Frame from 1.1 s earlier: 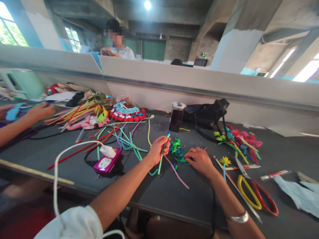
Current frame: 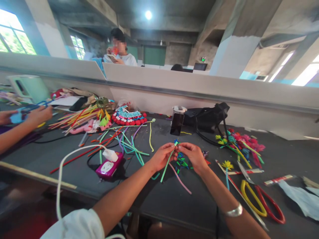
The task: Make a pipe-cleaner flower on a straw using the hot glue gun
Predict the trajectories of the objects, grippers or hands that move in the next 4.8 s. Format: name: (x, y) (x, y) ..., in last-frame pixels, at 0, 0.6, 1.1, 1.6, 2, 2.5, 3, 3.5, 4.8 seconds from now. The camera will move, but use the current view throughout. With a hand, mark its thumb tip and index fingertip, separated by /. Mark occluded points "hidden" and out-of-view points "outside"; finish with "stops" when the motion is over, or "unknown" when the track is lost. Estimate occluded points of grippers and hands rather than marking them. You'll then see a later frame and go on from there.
right hand: (179, 148)/(178, 148) (182, 146)/(181, 146) (184, 146)/(183, 146) (184, 145)/(183, 146) (183, 146)/(182, 147) (186, 146)/(185, 144) (185, 146)/(184, 148) (188, 144)/(186, 143) (201, 143)/(200, 143)

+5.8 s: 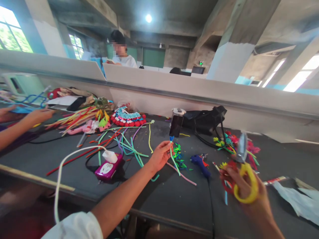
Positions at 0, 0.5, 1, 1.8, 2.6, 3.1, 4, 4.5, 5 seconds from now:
green straw with blue pipe-cleaner flower tip: (172, 157) (173, 153) (174, 155) (174, 157) (174, 157) (167, 162) stops
scissors with yellow and red handles: (203, 169) (181, 159) (181, 159) (181, 158) (181, 159) (216, 158) (258, 195) stops
left hand: (172, 145)/(171, 144) (174, 146)/(173, 145) (175, 147)/(175, 148) (177, 147)/(177, 148) (176, 147)/(175, 147) (173, 145)/(174, 147) (176, 147)/(174, 149) stops

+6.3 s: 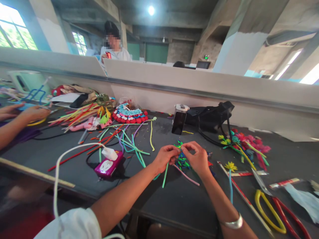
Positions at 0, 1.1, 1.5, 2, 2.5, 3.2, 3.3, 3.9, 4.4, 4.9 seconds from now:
green straw with blue pipe-cleaner flower tip: (167, 165) (168, 164) (168, 162) (171, 164) (169, 161) (165, 157) stops
left hand: (182, 151)/(179, 153) (181, 149)/(179, 151) (179, 146)/(179, 149) (179, 146)/(178, 147) (179, 146)/(179, 147) (171, 141)/(173, 142) (170, 140)/(171, 142) (169, 139)/(169, 142) (170, 139)/(169, 141) (171, 140)/(171, 143)
right hand: (183, 147)/(182, 148) (185, 147)/(182, 147) (187, 145)/(187, 141) (186, 146)/(184, 143) (185, 147)/(183, 145) (186, 149)/(184, 150) (186, 149)/(184, 151) (186, 148)/(185, 147) (176, 156)/(177, 160) (252, 184)/(254, 181)

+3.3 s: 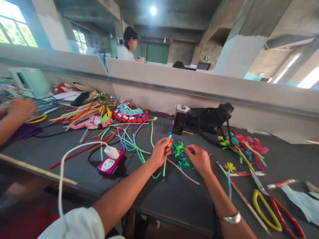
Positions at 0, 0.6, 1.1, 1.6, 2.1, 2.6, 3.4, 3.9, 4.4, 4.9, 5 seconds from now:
blue hot glue gun: (209, 165) (209, 165) (209, 165) (209, 165) (209, 165) (210, 155) (191, 151) (192, 151) stops
left hand: (172, 139)/(172, 141) (171, 139)/(171, 141) (171, 139)/(170, 141) (172, 140)/(172, 142) (174, 141)/(174, 144) (174, 142)/(174, 144) (176, 143)/(175, 146) stops
right hand: (187, 149)/(185, 150) (187, 147)/(186, 147) (177, 155)/(178, 160) (251, 184)/(252, 181) (231, 174)/(232, 170) (207, 157)/(207, 158) (188, 157)/(189, 159) (188, 157)/(190, 160) (189, 156)/(190, 159) stops

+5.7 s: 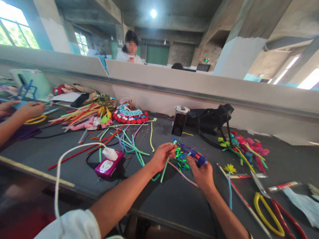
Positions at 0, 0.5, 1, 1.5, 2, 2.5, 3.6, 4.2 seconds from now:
blue hot glue gun: (192, 154) (199, 153) (207, 164) (214, 168) stops
left hand: (176, 145)/(176, 149) (173, 143)/(174, 146) (171, 142)/(173, 144) (172, 143)/(173, 146) (180, 149)/(179, 151) (181, 151)/(178, 153) stops
right hand: (188, 157)/(188, 159) (196, 159)/(201, 156) (207, 169)/(214, 167) (186, 156)/(184, 158) (183, 156)/(182, 159) (186, 153)/(186, 154) (187, 153)/(186, 155) (189, 150)/(187, 151)

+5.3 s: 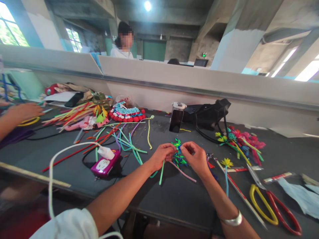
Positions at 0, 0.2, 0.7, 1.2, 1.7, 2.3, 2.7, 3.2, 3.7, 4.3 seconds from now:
left hand: (177, 150)/(175, 151) (176, 149)/(174, 150) (176, 149)/(174, 150) (176, 150)/(174, 151) (176, 149)/(173, 150) (175, 145)/(176, 147) (174, 144)/(175, 147) (172, 141)/(171, 144) (172, 141)/(172, 144) (176, 145)/(173, 149)

